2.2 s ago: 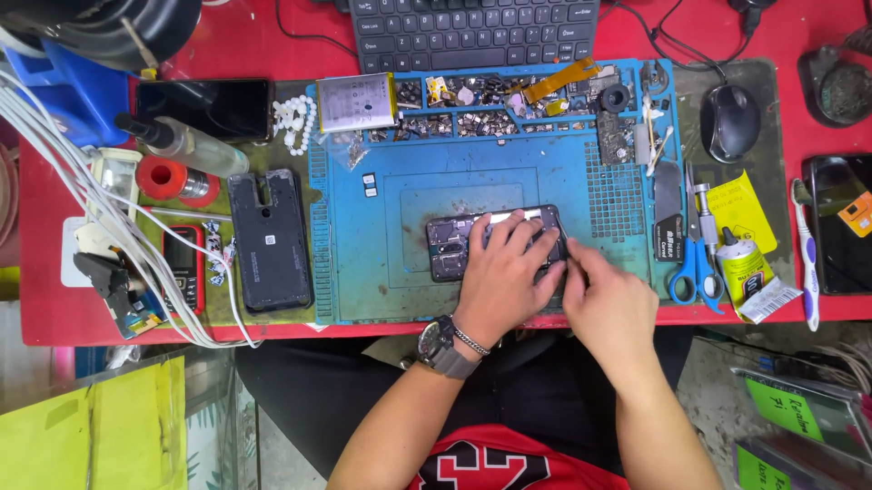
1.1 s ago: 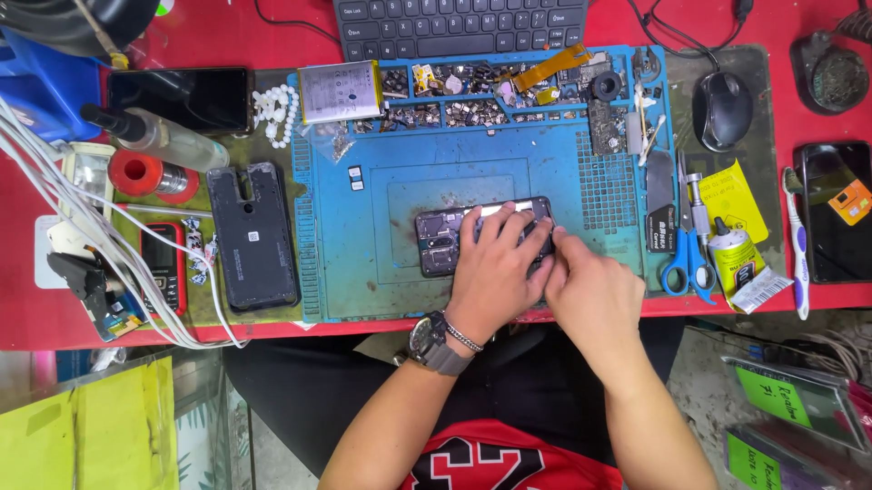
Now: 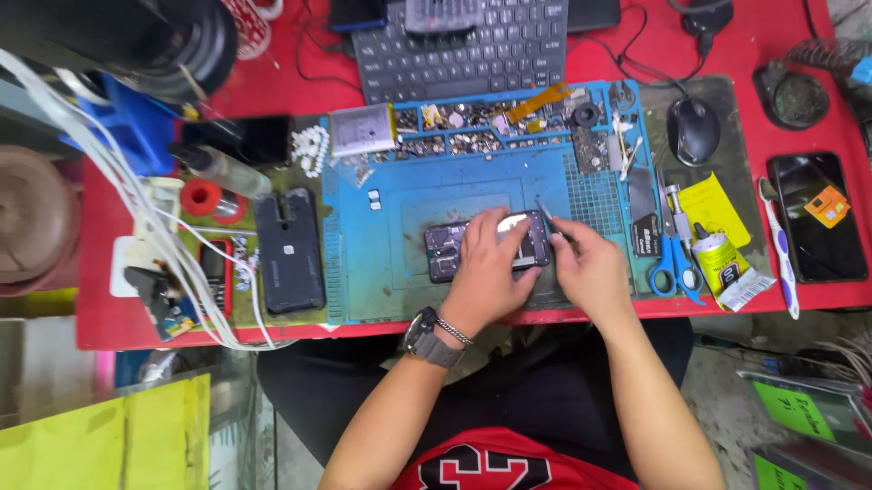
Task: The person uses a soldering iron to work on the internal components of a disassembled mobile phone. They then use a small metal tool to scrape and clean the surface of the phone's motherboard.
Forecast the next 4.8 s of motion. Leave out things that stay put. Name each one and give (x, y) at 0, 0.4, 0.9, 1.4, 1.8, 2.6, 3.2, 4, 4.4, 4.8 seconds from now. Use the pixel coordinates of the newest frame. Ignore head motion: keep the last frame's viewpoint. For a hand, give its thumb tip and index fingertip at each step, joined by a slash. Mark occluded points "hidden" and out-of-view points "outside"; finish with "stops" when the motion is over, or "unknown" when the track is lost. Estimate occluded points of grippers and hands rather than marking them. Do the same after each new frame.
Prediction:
opened black smartphone: (486, 248) (489, 246) (481, 254) (481, 239) (480, 241) (474, 237) stops
thin metal scraping tool: (549, 222) (593, 221) (595, 224) (592, 219) (591, 222) (522, 324) (515, 319) (514, 313) (519, 307) (507, 302)
left hand: (536, 274)/(526, 223) (514, 282)/(498, 208) (527, 300)/(509, 255) (509, 302)/(503, 263) (506, 301)/(510, 259) (499, 300)/(488, 241) stops
right hand: (558, 237)/(549, 220) (591, 243)/(595, 221) (591, 241)/(598, 219) (589, 243)/(596, 219) (589, 244)/(595, 220) (531, 346)/(525, 319) (530, 355)/(518, 322) (533, 342)/(518, 318) (551, 330)/(525, 314) (541, 315)/(513, 305)

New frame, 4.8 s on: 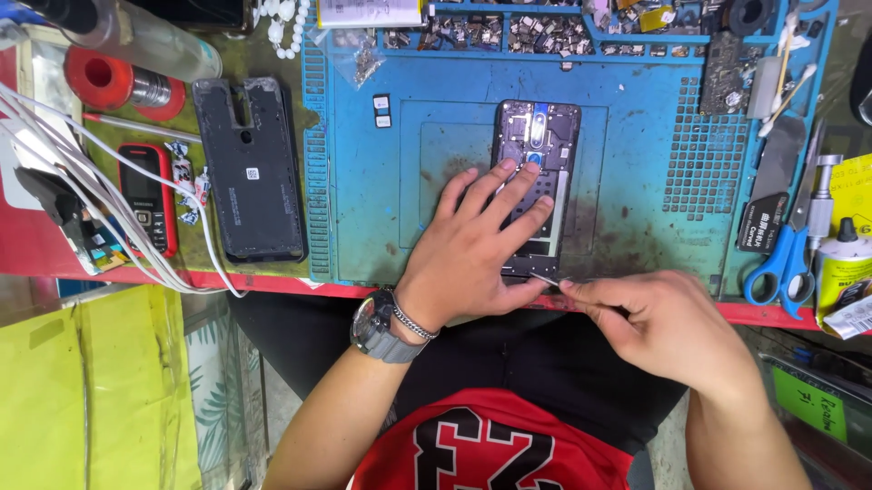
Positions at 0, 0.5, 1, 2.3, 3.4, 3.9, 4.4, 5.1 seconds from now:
thin metal scraping tool: (556, 284) (577, 294) (578, 291) (562, 306) (571, 277) (559, 301) (580, 272) (562, 267)
right hand: (599, 310)/(564, 290) (604, 326)/(589, 303) (611, 319)/(591, 302) (578, 352)/(572, 308) (573, 323)/(577, 285) (566, 351)/(564, 306) (581, 314)/(587, 281) (573, 312)/(569, 276)

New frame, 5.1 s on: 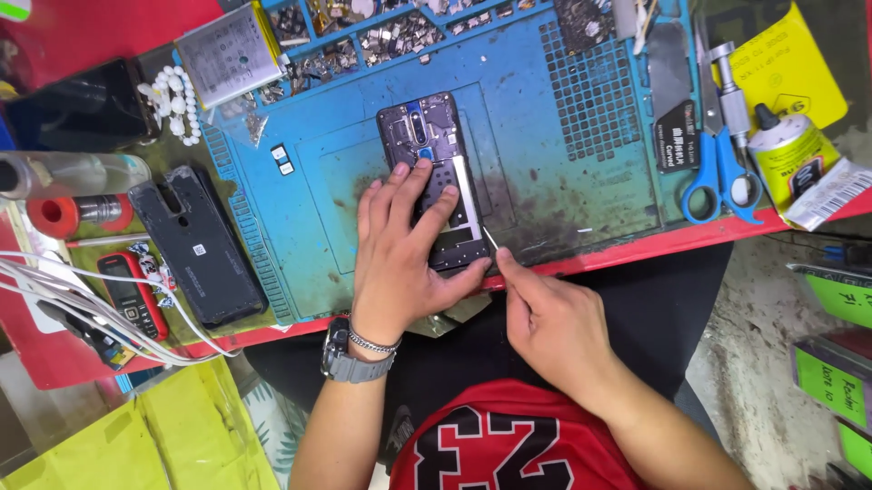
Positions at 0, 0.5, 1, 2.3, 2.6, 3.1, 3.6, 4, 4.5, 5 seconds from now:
thin metal scraping tool: (495, 245) (500, 272) (498, 249) (498, 265) (490, 259) (496, 264) (499, 260) (493, 261) (500, 266) (492, 261)
right hand: (520, 285)/(501, 253) (531, 310)/(505, 279) (521, 289)/(504, 258) (531, 306)/(502, 272) (520, 296)/(496, 268) (530, 307)/(502, 270) (522, 300)/(503, 279) (520, 312)/(500, 269) (527, 307)/(505, 274) (518, 309)/(497, 268)

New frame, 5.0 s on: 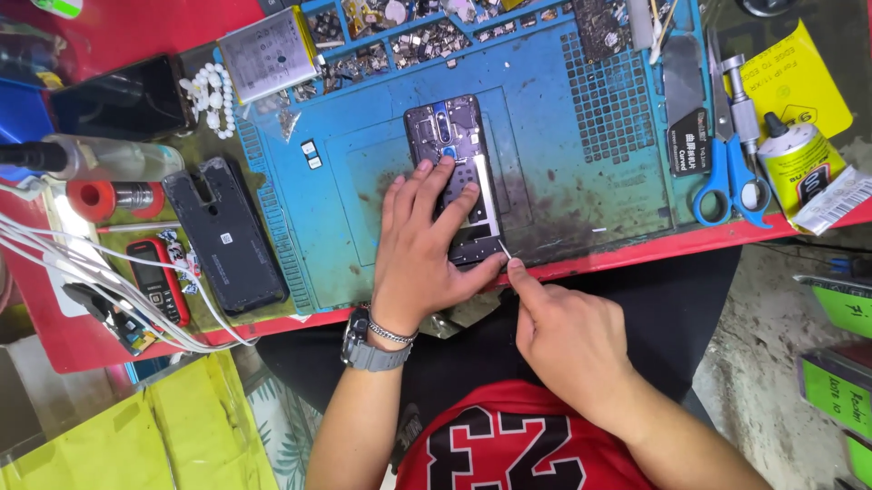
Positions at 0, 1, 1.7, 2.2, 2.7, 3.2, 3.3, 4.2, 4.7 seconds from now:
thin metal scraping tool: (508, 256) (527, 242) (519, 243) (509, 256) (514, 265) (514, 256) (512, 245) (531, 207) (512, 255)
right hand: (532, 303)/(512, 263) (542, 286)/(534, 248) (537, 288)/(527, 250) (531, 294)/(514, 263) (532, 306)/(522, 274) (543, 298)/(519, 263) (541, 284)/(519, 253) (538, 239)/(529, 206) (528, 287)/(518, 257)

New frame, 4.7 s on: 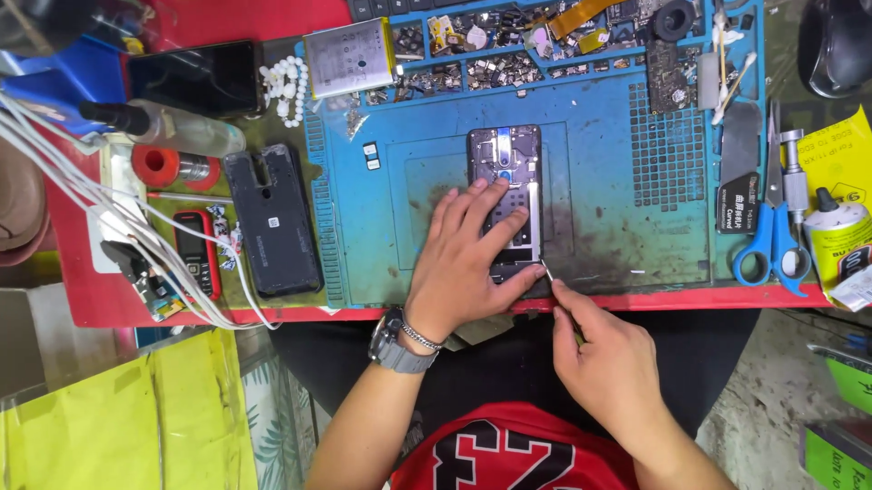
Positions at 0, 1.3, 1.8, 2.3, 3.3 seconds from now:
thin metal scraping tool: (552, 280) (548, 272) (546, 230) (547, 278) (575, 233)
right hand: (563, 314)/(556, 283) (565, 318)/(553, 277) (556, 279)/(546, 240) (560, 317)/(554, 285) (577, 276)/(572, 246)

